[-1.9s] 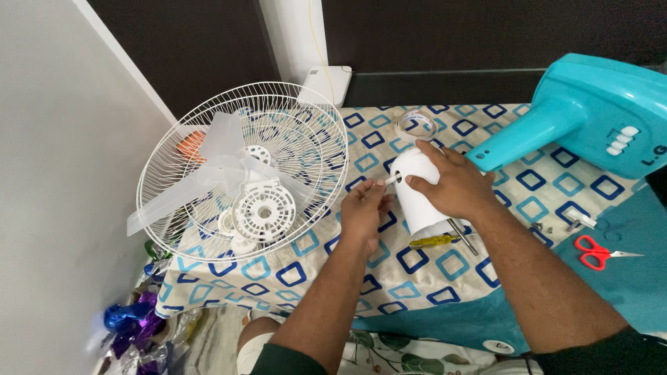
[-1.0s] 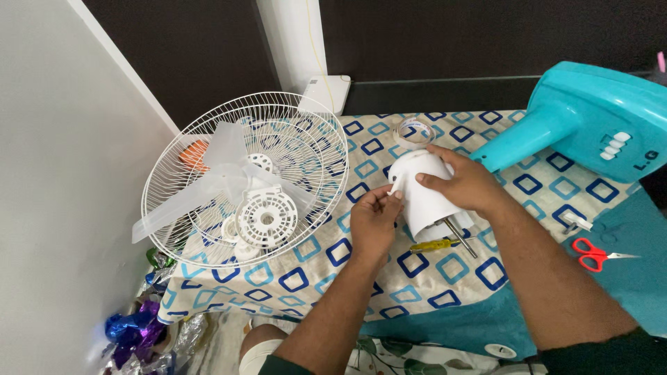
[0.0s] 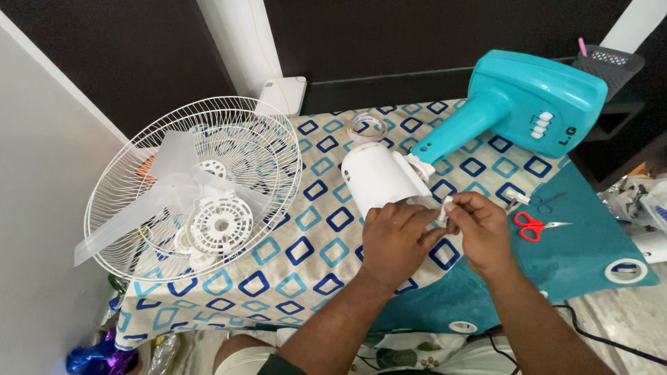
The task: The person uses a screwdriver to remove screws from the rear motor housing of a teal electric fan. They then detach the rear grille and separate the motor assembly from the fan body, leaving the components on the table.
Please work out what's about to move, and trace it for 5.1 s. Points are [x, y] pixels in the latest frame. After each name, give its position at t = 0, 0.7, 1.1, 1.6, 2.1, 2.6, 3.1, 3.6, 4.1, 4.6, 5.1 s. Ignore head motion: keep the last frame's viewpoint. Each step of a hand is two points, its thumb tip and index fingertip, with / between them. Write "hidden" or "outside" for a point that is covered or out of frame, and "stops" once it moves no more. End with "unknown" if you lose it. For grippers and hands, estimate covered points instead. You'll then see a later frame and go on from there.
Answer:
small white plastic knob: [445, 210] [486, 214] [511, 216] stops
white plastic motor cover: [380, 180] [380, 182] [384, 184] [382, 178] [383, 178] [382, 159] [377, 146] [361, 133] [349, 122] [240, 139] [253, 161]
teal fan body with motor: [487, 110] [487, 110] [487, 110] [492, 111] [518, 110] [531, 110] [534, 108] [539, 111] [522, 107] [499, 108] [492, 106]
left hand: [443, 231]/[435, 212] [353, 190]/[333, 188] [377, 183]/[339, 189] [383, 176]/[336, 181] [382, 175]/[339, 176] [380, 151]/[343, 159] [377, 140]/[335, 152] [366, 127]/[327, 137] [333, 113]/[310, 132] [223, 135]/[202, 144] [242, 149]/[202, 150]
right hand: [448, 204]/[447, 199] [485, 192]/[503, 188] [456, 147]/[432, 152] [440, 158]/[435, 148] [455, 161]/[449, 151] [466, 162]/[453, 152] [473, 161]/[460, 146] [479, 164]/[462, 143] [469, 158]/[460, 145] [453, 156]/[447, 146] [441, 164]/[444, 152]

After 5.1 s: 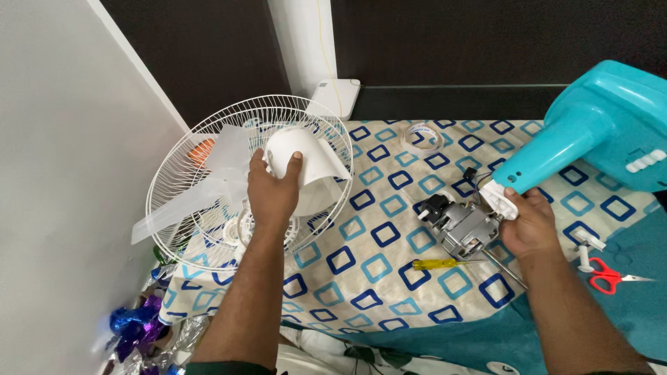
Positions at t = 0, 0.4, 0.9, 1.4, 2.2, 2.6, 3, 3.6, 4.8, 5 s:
teal fan body with motor: [578, 131] [578, 132] [579, 133] [566, 150] [555, 146] [557, 144] [552, 145] stops
left hand: [297, 155]/[258, 151] [400, 215]/[385, 192] [476, 264]/[440, 193] [434, 258]/[416, 192] [432, 231]/[410, 183] [450, 217]/[430, 192] [442, 213]/[427, 200] [428, 175]/[426, 158] [444, 179]/[442, 175] [440, 176]/[439, 172]
right hand: [507, 189]/[510, 176] [511, 187]/[515, 178] [507, 189]/[511, 177] [473, 195]/[480, 185] [501, 192]/[534, 186] [482, 205]/[480, 160] [485, 212]/[481, 174] [483, 207]/[480, 175] [454, 177]/[450, 165] [451, 176]/[450, 170]

